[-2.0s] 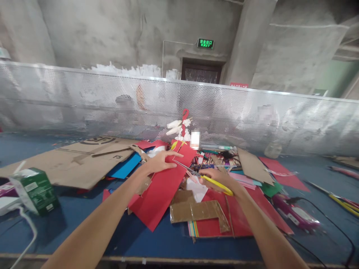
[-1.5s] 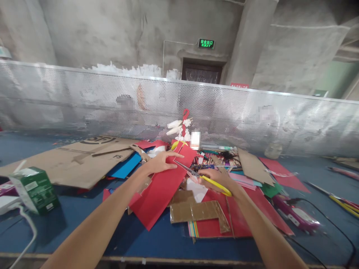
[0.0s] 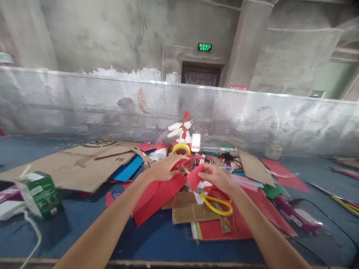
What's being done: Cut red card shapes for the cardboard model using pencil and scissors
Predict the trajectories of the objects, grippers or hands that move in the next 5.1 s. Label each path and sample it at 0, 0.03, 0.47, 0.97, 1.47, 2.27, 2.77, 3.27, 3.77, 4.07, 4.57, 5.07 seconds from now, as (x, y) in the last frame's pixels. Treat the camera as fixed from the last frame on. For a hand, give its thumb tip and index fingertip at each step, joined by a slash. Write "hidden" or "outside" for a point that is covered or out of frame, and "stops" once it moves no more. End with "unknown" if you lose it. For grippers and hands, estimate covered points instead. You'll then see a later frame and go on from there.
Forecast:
large red card sheet: (159, 195) (159, 195) (182, 171) (203, 166) (218, 162) (222, 165) stops
small red card piece: (195, 177) (193, 177) hidden hidden hidden (203, 169) (184, 177) (169, 171) (171, 164) (170, 162) (167, 168) (175, 168)
brown cardboard model: (146, 158) (146, 158) (146, 158) (146, 158) (153, 164) (163, 148) (173, 149) (166, 146) (176, 145) (185, 148) (185, 149) (183, 138)
left hand: (178, 172)/(189, 159) (179, 172)/(190, 159) (179, 156)/(182, 144) (146, 151)/(145, 153) (151, 156)/(148, 156) (162, 149)/(159, 144) (172, 152)/(169, 147) (166, 149)/(167, 145) (166, 149)/(168, 155) (170, 164)/(171, 159) (167, 164)/(165, 162) (176, 166)/(180, 157)

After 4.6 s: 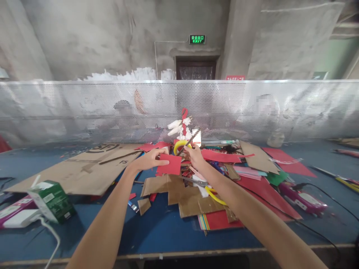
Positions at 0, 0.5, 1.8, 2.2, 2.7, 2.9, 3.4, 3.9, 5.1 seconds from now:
small red card piece: (169, 165) (178, 165) (182, 163) (183, 163) (184, 163) (185, 163) (184, 164) (183, 163) (183, 161)
brown cardboard model: (186, 145) (182, 135) (182, 136) (182, 137) (182, 136) (182, 137) (182, 137) (182, 137) (181, 140)
left hand: (169, 162)/(167, 160) (179, 163)/(182, 154) (182, 161)/(186, 155) (184, 161)/(186, 153) (185, 161)/(186, 152) (185, 161)/(186, 154) (185, 162)/(187, 155) (183, 161)/(185, 154) (183, 160)/(184, 153)
right hand: (183, 146)/(188, 144) (182, 136)/(181, 132) (182, 140)/(181, 135) (182, 140)/(182, 135) (182, 139)/(182, 135) (182, 139)/(182, 135) (182, 139)/(182, 136) (183, 139)/(183, 135) (196, 170)/(192, 166)

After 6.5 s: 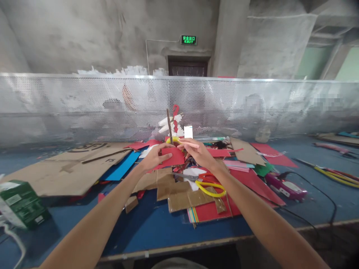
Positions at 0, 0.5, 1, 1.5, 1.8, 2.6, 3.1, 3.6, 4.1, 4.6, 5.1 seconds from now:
pink pencil: (189, 144) (189, 146) (188, 146) (188, 147) (188, 147) (189, 147) (191, 149) (193, 145) (193, 148) (192, 148) (199, 154)
right hand: (184, 145)/(178, 142) (183, 147)/(179, 150) (182, 148)/(178, 149) (182, 148)/(178, 150) (182, 148)/(178, 150) (184, 149)/(183, 153) (185, 151)/(186, 157) (185, 146)/(182, 146) (181, 152)/(184, 148) (181, 151)/(183, 148) (189, 153)/(185, 152)

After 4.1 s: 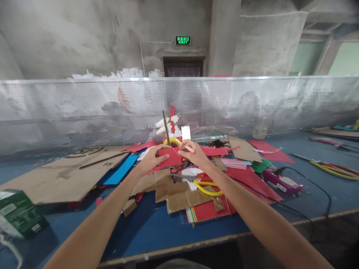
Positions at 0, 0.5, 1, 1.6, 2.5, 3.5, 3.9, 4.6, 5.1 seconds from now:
pink pencil: (189, 148) (189, 148) (196, 154) (189, 167) (190, 165) (188, 167) (187, 168) (176, 155) (175, 156)
right hand: (178, 153)/(181, 149) (178, 152)/(181, 148) (186, 154)/(182, 153) (184, 170)/(183, 168) (185, 167)/(184, 166) (183, 168)/(182, 167) (182, 169)/(181, 168) (174, 157)/(170, 154) (174, 158)/(167, 154)

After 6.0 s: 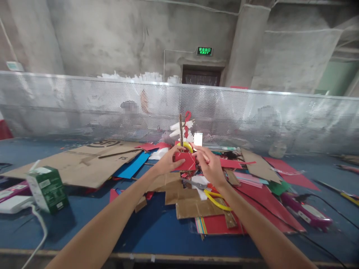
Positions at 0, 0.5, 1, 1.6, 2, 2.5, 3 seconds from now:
pink pencil: (201, 153) (196, 149) (197, 150) (197, 150) (198, 150) (202, 148) (201, 143)
left hand: (185, 160)/(186, 151) (185, 159)/(185, 150) (187, 161)/(185, 152) (186, 161)/(182, 170) (185, 160)/(182, 168) stops
right hand: (198, 154)/(193, 150) (188, 156)/(190, 149) (188, 157)/(191, 151) (188, 157)/(191, 151) (189, 156)/(191, 150) (196, 151)/(196, 148) (200, 145)/(196, 143)

